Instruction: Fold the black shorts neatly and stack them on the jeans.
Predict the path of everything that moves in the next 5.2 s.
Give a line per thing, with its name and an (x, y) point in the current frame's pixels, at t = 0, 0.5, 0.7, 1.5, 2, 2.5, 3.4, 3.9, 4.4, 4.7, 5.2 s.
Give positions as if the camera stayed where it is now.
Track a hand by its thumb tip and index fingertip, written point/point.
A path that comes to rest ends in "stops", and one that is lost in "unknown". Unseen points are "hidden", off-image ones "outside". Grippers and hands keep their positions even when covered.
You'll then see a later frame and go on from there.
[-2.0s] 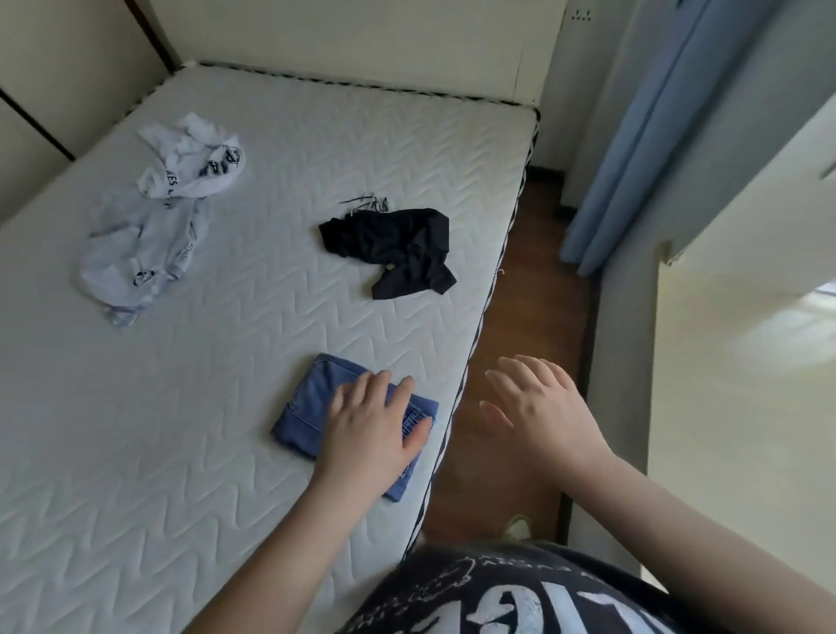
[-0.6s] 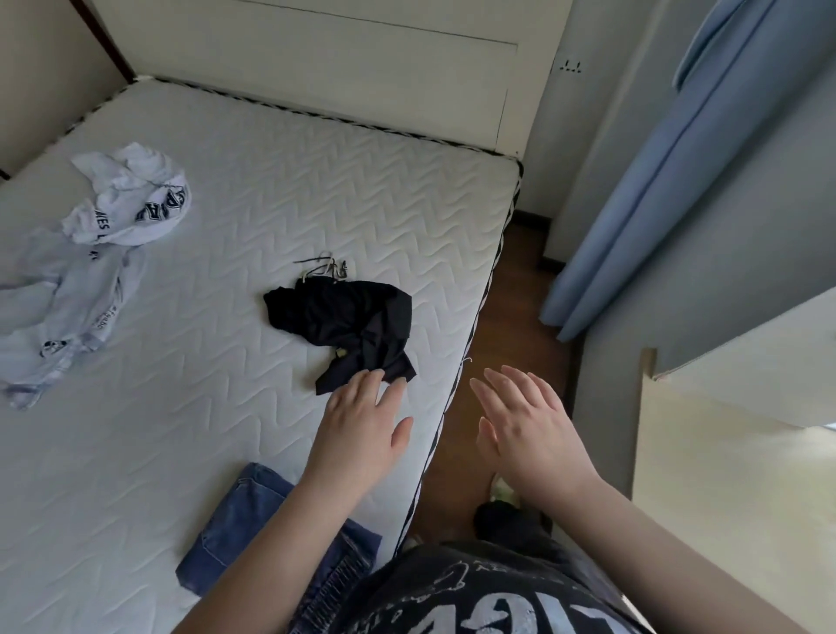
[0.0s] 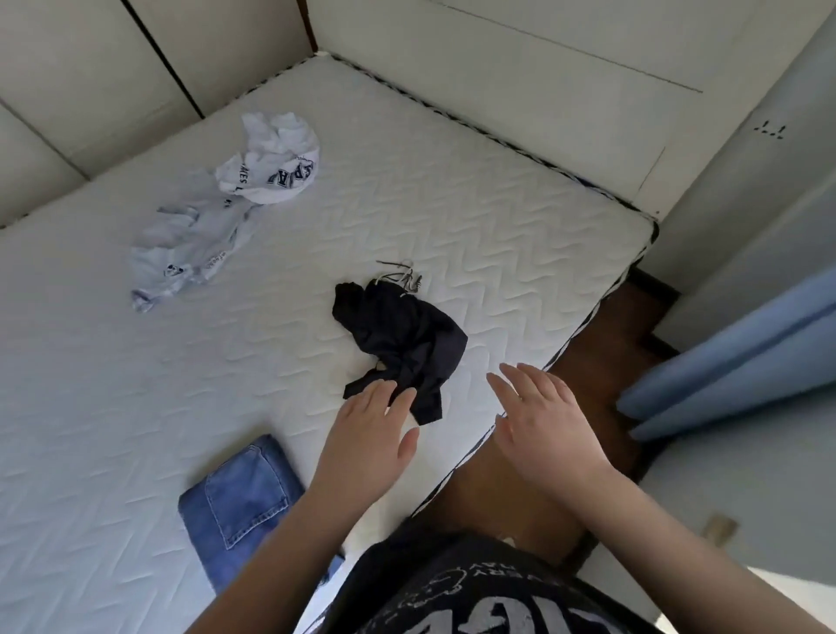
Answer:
black drawstring shorts: (405, 340) (405, 340) (405, 340) (405, 340) (408, 339) (410, 347) (419, 323) (398, 277) (382, 287) (373, 315) (324, 327)
left hand: (407, 437)/(404, 399) (357, 391)/(347, 360) (361, 363)/(350, 336) (391, 302)/(382, 292) (405, 318)/(380, 297) (385, 335)/(383, 323) (391, 292)/(409, 311) (358, 276)/(354, 257) (359, 271)/(364, 256) (338, 275)/(346, 256) (277, 335)/(266, 302)
right hand: (501, 418)/(494, 376) (441, 349)/(430, 319) (437, 327)/(427, 301) (423, 275)/(414, 267) (418, 299)/(420, 299) (388, 315)/(394, 313) (430, 303)/(411, 298) (438, 266)/(403, 246) (373, 250)/(374, 262) (349, 273)/(349, 294) (332, 262)/(316, 259)

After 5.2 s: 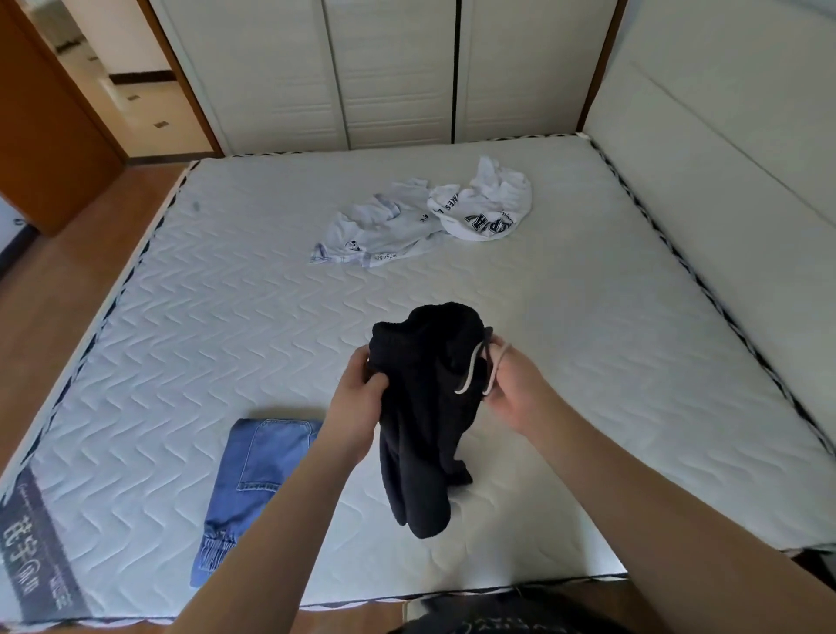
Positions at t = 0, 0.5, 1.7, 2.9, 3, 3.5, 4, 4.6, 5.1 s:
black drawstring shorts: (425, 403) (457, 384) (447, 384) (479, 383) (485, 382) (480, 381) (471, 380) (472, 367) (481, 352)
left hand: (384, 382)/(395, 350) (426, 325)/(424, 315) (400, 332)/(418, 304) (397, 347)/(396, 334) (393, 329)/(397, 320) (380, 326)/(395, 336) (403, 345)/(374, 316) (375, 292)/(384, 280) (360, 267)/(357, 261)
right hand: (470, 349)/(459, 339) (507, 328)/(488, 313) (520, 305)/(508, 299) (571, 282)/(581, 283) (577, 283)/(589, 284) (616, 296)/(578, 311) (601, 318)/(570, 305) (584, 308)/(592, 300) (588, 286)/(622, 280)

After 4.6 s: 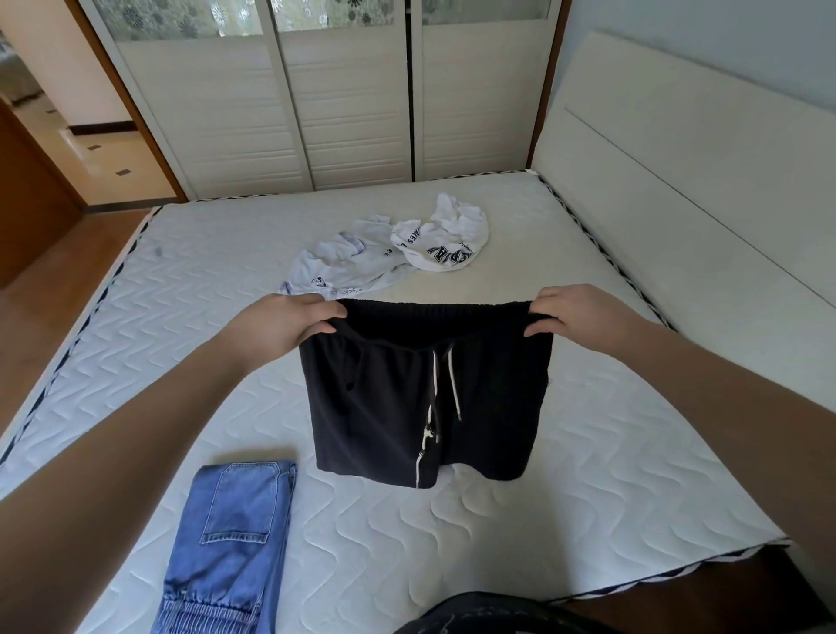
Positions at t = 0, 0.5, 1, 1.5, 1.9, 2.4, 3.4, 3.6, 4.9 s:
black drawstring shorts: (426, 390) (434, 375) (425, 340) (414, 336) (426, 339) (433, 356) (430, 361) (422, 349) (441, 365)
left hand: (330, 324)/(338, 312) (314, 301)/(312, 296) (320, 259)/(303, 256) (310, 250)/(312, 242) (307, 257)/(330, 259) (322, 264)/(331, 258) (391, 260)/(404, 265) (396, 253)/(405, 261) (380, 346)/(386, 282)
right hand: (525, 327)/(533, 320) (526, 307)/(556, 300) (529, 277)/(550, 257) (532, 250)/(517, 250) (537, 243)/(513, 258) (526, 260)/(511, 251) (438, 271)/(421, 260) (449, 272)/(409, 264) (406, 298)/(419, 292)

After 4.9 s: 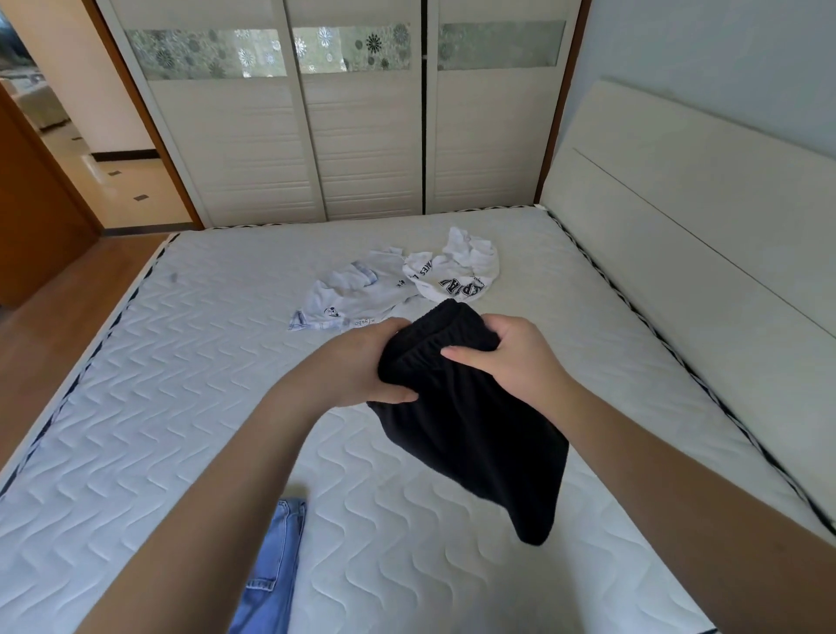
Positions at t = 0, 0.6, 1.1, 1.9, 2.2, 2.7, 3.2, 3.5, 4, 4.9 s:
black drawstring shorts: (477, 418) (468, 438) (545, 404) (543, 409) (545, 417) (628, 439) (641, 513) (577, 551) (463, 556) (422, 542)
left hand: (414, 396)/(419, 331) (461, 381)/(453, 366) (519, 365)/(514, 348) (565, 373)/(585, 340) (538, 401)/(547, 362) (535, 462)/(530, 438) (537, 569)/(519, 542) (485, 626)/(467, 605) (362, 616)/(346, 621) (326, 595)/(309, 568)
right hand: (443, 350)/(453, 342) (507, 381)/(502, 368) (597, 429)/(582, 451) (588, 407)/(555, 421) (609, 405)/(592, 412) (714, 396)/(695, 384) (711, 461)/(698, 450) (616, 482)/(607, 472) (472, 469)/(468, 461) (454, 482)/(448, 467)

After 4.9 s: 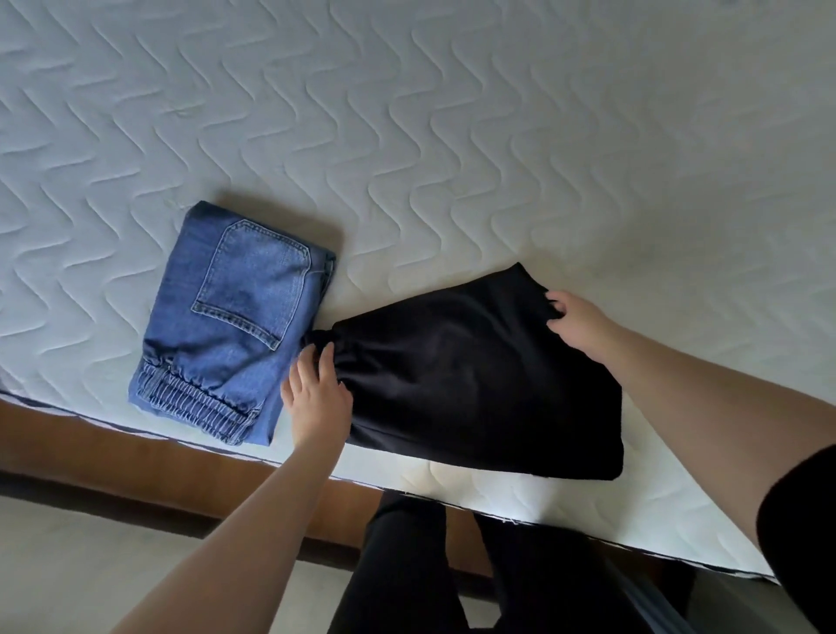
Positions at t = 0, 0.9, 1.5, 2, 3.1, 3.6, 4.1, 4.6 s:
black drawstring shorts: (477, 379) (513, 384) (507, 375) (507, 374) (507, 373) (511, 371) (507, 371) (498, 371)
left hand: (340, 387)/(325, 347) (541, 285)/(538, 269) (522, 267)/(522, 268) (534, 281)/(529, 261) (521, 275)/(513, 276) (530, 269)/(521, 261) (520, 262)/(514, 267) (492, 284)/(484, 278)
right hand: (549, 323)/(547, 295) (606, 338)/(598, 353) (615, 313)/(613, 311) (617, 311)/(619, 298) (620, 315)/(626, 303) (608, 317)/(624, 300) (601, 309)/(637, 320) (579, 306)/(589, 286)

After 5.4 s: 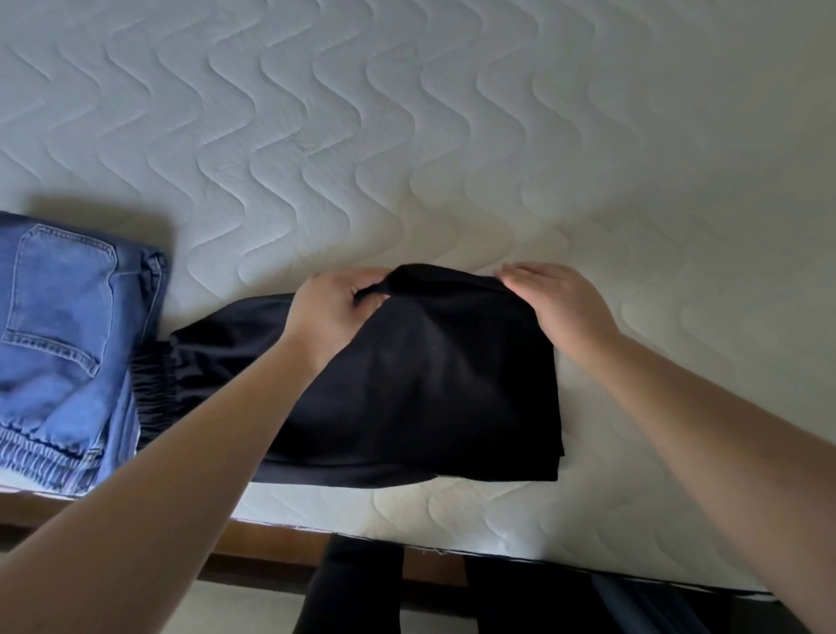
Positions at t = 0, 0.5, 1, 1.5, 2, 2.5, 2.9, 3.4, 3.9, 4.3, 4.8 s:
black drawstring shorts: (372, 386) (364, 402) (360, 403) (361, 401) (356, 398) (358, 400) (363, 401) (446, 394) (463, 391) (485, 406) (476, 438)
left hand: (379, 293)/(400, 278) (380, 402)/(395, 388) (411, 402)/(400, 401) (362, 348)/(337, 304) (408, 404)/(407, 360) (456, 455)/(452, 405) (470, 463)/(459, 403) (556, 466)/(553, 403) (621, 342)/(615, 319) (629, 352)/(637, 328) (594, 369)/(611, 359)
right hand: (532, 293)/(502, 273) (556, 365)/(513, 336) (527, 379)/(516, 356) (412, 362)/(414, 318) (519, 364)/(572, 331) (526, 441)/(562, 425) (527, 397)/(547, 403) (626, 405)/(641, 417) (614, 423)/(632, 417) (632, 439)/(640, 439) (603, 450)/(616, 448)

